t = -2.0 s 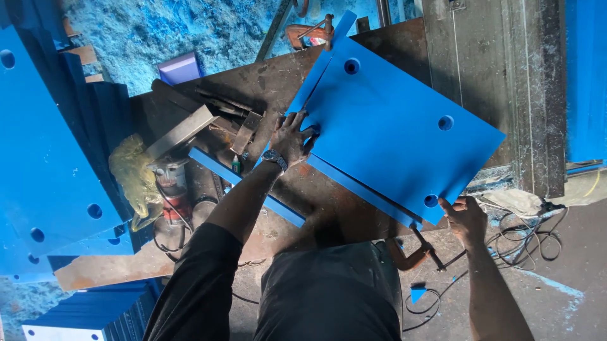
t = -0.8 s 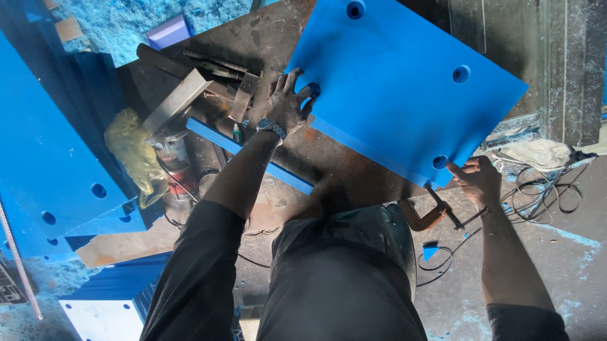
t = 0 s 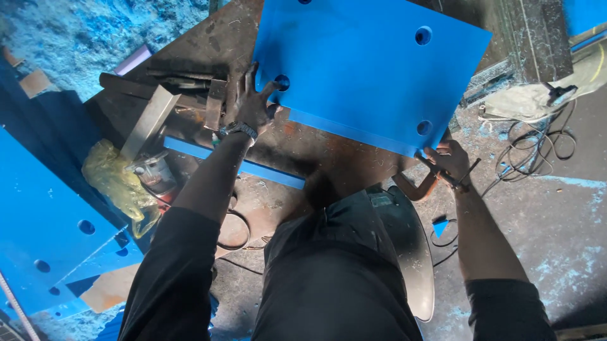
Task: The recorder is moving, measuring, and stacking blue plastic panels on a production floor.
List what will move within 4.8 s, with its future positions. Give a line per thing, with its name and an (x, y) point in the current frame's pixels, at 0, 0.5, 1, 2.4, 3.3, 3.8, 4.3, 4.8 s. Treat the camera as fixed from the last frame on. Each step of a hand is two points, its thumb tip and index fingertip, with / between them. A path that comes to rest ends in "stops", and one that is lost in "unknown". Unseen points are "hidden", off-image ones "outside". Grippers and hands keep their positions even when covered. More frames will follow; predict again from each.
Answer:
blue plastic panel with four holes: (362, 63) (362, 65) (361, 64) (359, 62) (346, 56) stops
left hand: (281, 105)/(279, 84) (276, 106)/(280, 87) (282, 110)/(280, 87) (287, 127)/(268, 86) (271, 115)/(262, 75) (265, 80)/(235, 68) (270, 80)/(237, 67) (266, 72)/(237, 22)
right hand: (427, 147)/(438, 144) (428, 152)/(438, 146) (424, 154)/(436, 144) (445, 175)/(447, 133) (432, 137)/(429, 134) (443, 138)/(438, 131) (440, 135)/(436, 130) (441, 103)/(440, 102)

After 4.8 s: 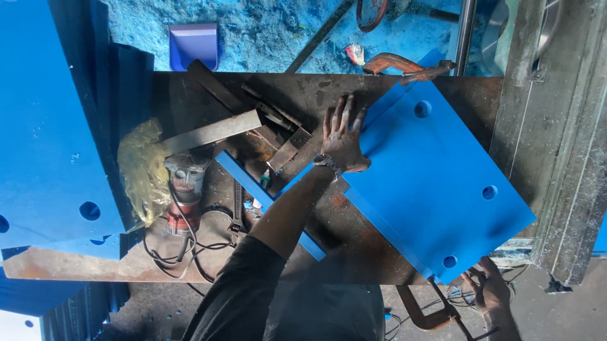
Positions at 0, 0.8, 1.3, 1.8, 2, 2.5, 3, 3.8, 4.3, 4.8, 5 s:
blue plastic panel with four holes: (433, 182) (433, 182) (433, 183) (440, 188) (444, 192) (452, 208) (457, 205) (446, 194) (451, 198) (454, 201) (455, 202)
left hand: (361, 158)/(364, 107) (394, 102)/(397, 80) (395, 103)/(389, 89) (355, 205)/(377, 170) (357, 212)/(373, 182) (373, 226)/(390, 189) (376, 229)/(393, 188) (363, 209)/(374, 179) (366, 214)/(374, 179) (366, 215)/(375, 183) (373, 221)/(381, 186)
right hand: (482, 259)/(477, 253) (506, 252)/(497, 245) (503, 254)/(498, 246) (450, 295)/(466, 272) (450, 296)/(463, 279) (444, 296)/(466, 277) (440, 293)/(467, 276) (450, 272)/(466, 270) (461, 276)/(462, 278) (433, 289)/(464, 280) (447, 311)/(455, 316)

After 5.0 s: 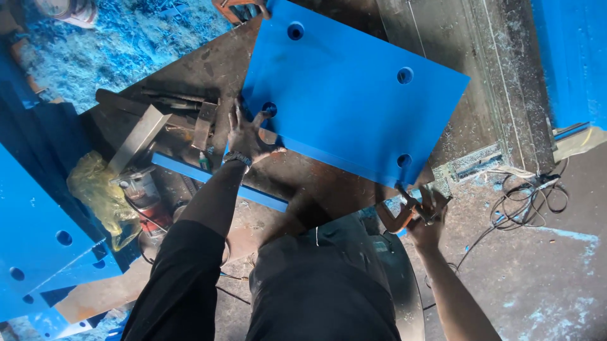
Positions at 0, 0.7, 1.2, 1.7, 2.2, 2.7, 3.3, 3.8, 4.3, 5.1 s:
blue plastic panel with four holes: (346, 94) (346, 90) (348, 98) (349, 82) (348, 78) (344, 63) (339, 62) (334, 54) (334, 51) (328, 42)
dark metal sliding saw table: (254, 163) (256, 159) (255, 163) (251, 151) (249, 145) (246, 137) (242, 137) (235, 130) (233, 127) (230, 122)
left hand: (283, 148)/(269, 112) (284, 141)/(268, 110) (281, 154)/(270, 115) (261, 120)/(268, 99) (277, 132)/(263, 98) (266, 116)/(257, 87) (259, 107)/(257, 83) (263, 107)/(252, 73) (272, 107)/(248, 67) (257, 97)/(243, 59)
right hand: (402, 203)/(413, 204) (362, 168)/(386, 144) (351, 175)/(379, 152) (348, 161)/(380, 138) (348, 159)/(379, 135) (347, 148)/(376, 124) (342, 145)/(370, 119) (337, 137)/(368, 112) (337, 136)/(366, 111) (350, 130)/(362, 102)

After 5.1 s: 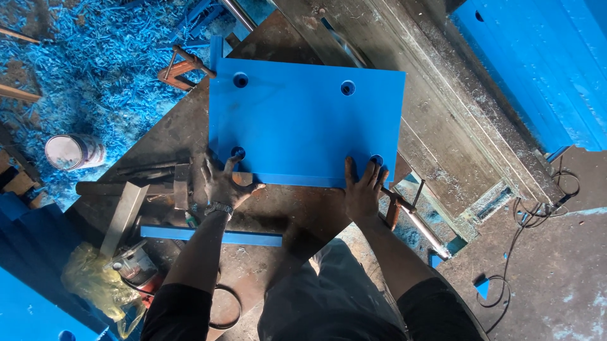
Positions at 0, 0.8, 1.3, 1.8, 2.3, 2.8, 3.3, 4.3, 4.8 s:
blue plastic panel with four holes: (303, 121) (302, 117) (299, 113) (294, 109) (290, 103) (284, 95) (277, 86) (255, 55) (270, 75)
dark metal sliding saw table: (237, 206) (234, 201) (230, 196) (225, 191) (220, 185) (213, 177) (204, 168) (178, 137) (198, 167)
left hand: (258, 181)/(239, 155) (259, 180)/(238, 153) (253, 177)/(232, 149) (249, 173)/(229, 145) (246, 167)/(225, 140) (237, 159)/(218, 134) (229, 149)/(211, 124) (213, 125)/(190, 93) (228, 144)/(205, 109)
right hand: (346, 182)/(347, 158) (331, 185)/(347, 154) (330, 181)/(343, 149) (327, 177)/(340, 145) (324, 173)/(336, 140) (317, 166)/(330, 131) (313, 159)/(324, 124) (289, 129)/(307, 95) (302, 144)/(319, 115)

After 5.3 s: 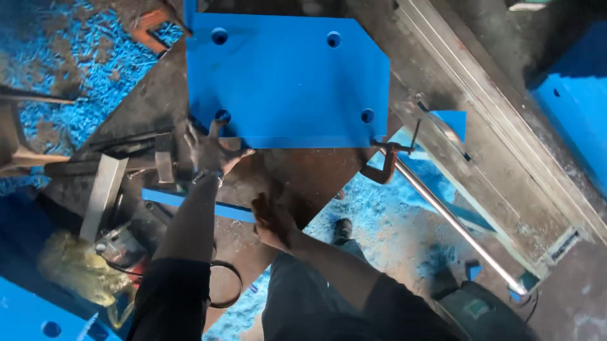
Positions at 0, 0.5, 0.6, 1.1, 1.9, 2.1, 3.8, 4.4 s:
long blue plastic stick: (209, 207) (522, 271) (555, 221) (516, 131) (534, 123) (532, 126) outside (346, 267)
small blue triangular offcut: (454, 121) (454, 121) (454, 121) (454, 121) (472, 118) (472, 115) hidden hidden
right hand: (268, 214)/(266, 204) (558, 304)/(565, 304) (593, 262)/(592, 270) (543, 155)/(568, 155) (559, 151)/(581, 152) (556, 153)/(575, 156) outside (366, 300)/(372, 289)

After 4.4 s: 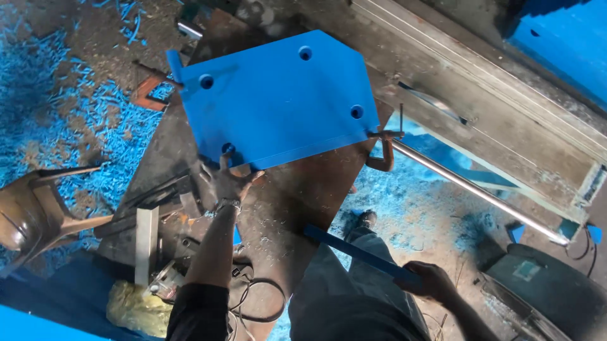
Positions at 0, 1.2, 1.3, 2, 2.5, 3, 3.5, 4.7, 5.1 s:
blue plastic panel with four holes: (275, 100) (270, 99) (269, 100) (241, 76) (244, 74) (265, 81) (288, 95) (354, 124) (358, 134)
long blue plastic stick: (365, 257) (243, 164) stops
dark metal sliding saw table: (244, 201) (238, 194) (237, 195) (207, 177) (209, 176) (232, 181) (254, 194) (315, 218) (320, 228)
left hand: (262, 174)/(228, 154) (254, 170)/(225, 154) (251, 170)/(223, 155) (222, 145)/(190, 131) (225, 146)/(194, 128) (247, 152)/(215, 133) (272, 165)/(241, 147) (336, 192)/(308, 176) (341, 201)/(312, 182)
right hand: (400, 285)/(403, 274) (325, 152)/(336, 115) (324, 152)/(335, 114) (299, 132)/(310, 92) (301, 131)/(313, 92) (323, 137)/(334, 98) (338, 149)/(354, 113) (399, 172)/(417, 141) (400, 191)/(416, 159)

